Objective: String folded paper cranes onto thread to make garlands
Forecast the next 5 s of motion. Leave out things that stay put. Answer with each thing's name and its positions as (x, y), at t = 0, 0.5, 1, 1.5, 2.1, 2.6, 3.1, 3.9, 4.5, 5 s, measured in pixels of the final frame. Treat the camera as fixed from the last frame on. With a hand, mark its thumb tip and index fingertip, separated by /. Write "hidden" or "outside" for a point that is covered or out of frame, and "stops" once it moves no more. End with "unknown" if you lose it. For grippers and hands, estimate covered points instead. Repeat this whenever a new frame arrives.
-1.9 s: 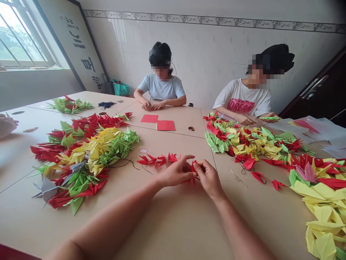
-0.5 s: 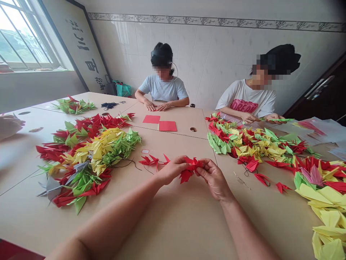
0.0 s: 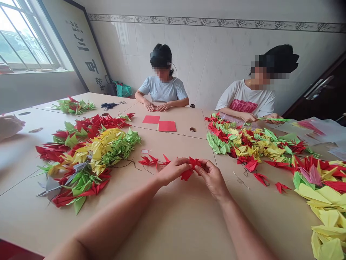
left hand: (193, 165)/(195, 171) (196, 168)/(196, 173) (193, 168)/(189, 173) (193, 163)/(190, 171) (192, 161)/(190, 171) (196, 176)/(195, 164) (189, 170)/(195, 163) (187, 169)/(193, 158) (192, 160)/(195, 163) (193, 164)/(189, 155)
right hand: (195, 166)/(195, 162) (196, 165)/(196, 167) (193, 168)/(192, 168) (194, 166)/(192, 164) (194, 167)/(195, 157) (199, 163)/(199, 163) (202, 162)/(201, 162) (194, 167)/(192, 167) (195, 166)/(193, 164) (198, 164)/(197, 163)

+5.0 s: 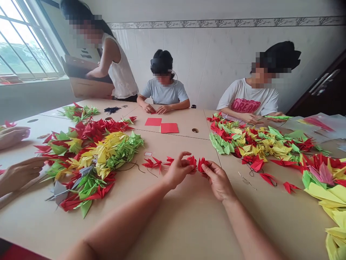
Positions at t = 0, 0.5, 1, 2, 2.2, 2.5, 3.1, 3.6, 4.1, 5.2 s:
left hand: (197, 165)/(192, 156) (197, 164)/(195, 159) (198, 166)/(199, 165) (187, 164)/(190, 160) (191, 172)/(195, 164) (190, 172)/(195, 169) (190, 165)/(194, 166) (195, 169)/(197, 170) (195, 163)/(192, 155) (187, 167)/(193, 159)

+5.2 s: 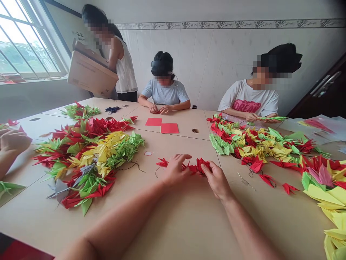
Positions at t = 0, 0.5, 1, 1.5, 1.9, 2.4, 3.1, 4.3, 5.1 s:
left hand: (186, 167)/(192, 159) (191, 169)/(191, 171) (190, 168)/(193, 170) (193, 169)/(195, 162) (186, 164)/(192, 162) (189, 168)/(196, 160) (186, 165)/(191, 163) (189, 168)/(195, 159) (193, 165)/(192, 165)
right hand: (200, 163)/(199, 165) (200, 165)/(198, 166) (196, 169)/(193, 170) (199, 165)/(197, 164) (197, 168)/(194, 166) (196, 168)/(194, 163) (199, 166)/(198, 165) (201, 164)/(200, 163) (203, 164)/(202, 162)

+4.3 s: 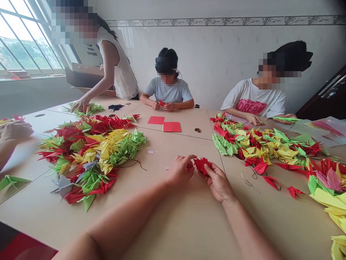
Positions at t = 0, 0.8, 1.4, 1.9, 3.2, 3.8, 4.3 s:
left hand: (191, 168)/(197, 159) (196, 165)/(195, 165) (196, 162)/(193, 155) (193, 160)/(190, 160) (188, 165)/(195, 167) (192, 167)/(195, 160) (197, 168)/(198, 160)

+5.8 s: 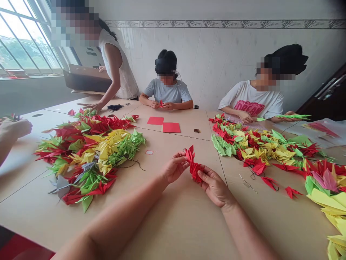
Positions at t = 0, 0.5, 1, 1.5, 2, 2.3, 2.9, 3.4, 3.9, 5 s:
left hand: (188, 158)/(185, 155) (190, 158)/(186, 155) (192, 160)/(189, 152) (190, 162)/(188, 151) (194, 167)/(193, 156) (190, 160)/(191, 155) (189, 155)/(188, 153) (193, 161)/(191, 156) (192, 157)/(193, 160) (192, 162)/(190, 161)
right hand: (198, 171)/(195, 167) (199, 171)/(195, 160) (195, 174)/(192, 160) (204, 166)/(200, 161) (200, 168)/(197, 163) (198, 169)/(195, 164) (197, 169)/(194, 165) (199, 167)/(195, 161) (200, 166)/(198, 164) (197, 168)/(195, 165)

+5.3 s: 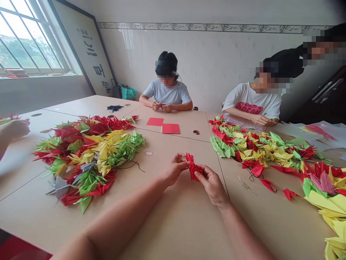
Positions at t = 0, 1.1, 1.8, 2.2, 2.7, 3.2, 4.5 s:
string of red paper cranes: (193, 168) (197, 171) (197, 171) (197, 171) (197, 171) (198, 171) (177, 174)
left hand: (191, 162)/(188, 158) (197, 167)/(198, 165) (200, 172)/(194, 163) (200, 173)/(195, 163) (198, 171)/(195, 171) (201, 168)/(197, 172) (184, 181)/(184, 175)
right hand: (194, 171)/(192, 166) (199, 168)/(193, 168) (198, 167)/(194, 170) (198, 166)/(197, 173) (198, 168)/(198, 175) (198, 166)/(200, 176) (186, 178)/(181, 179)

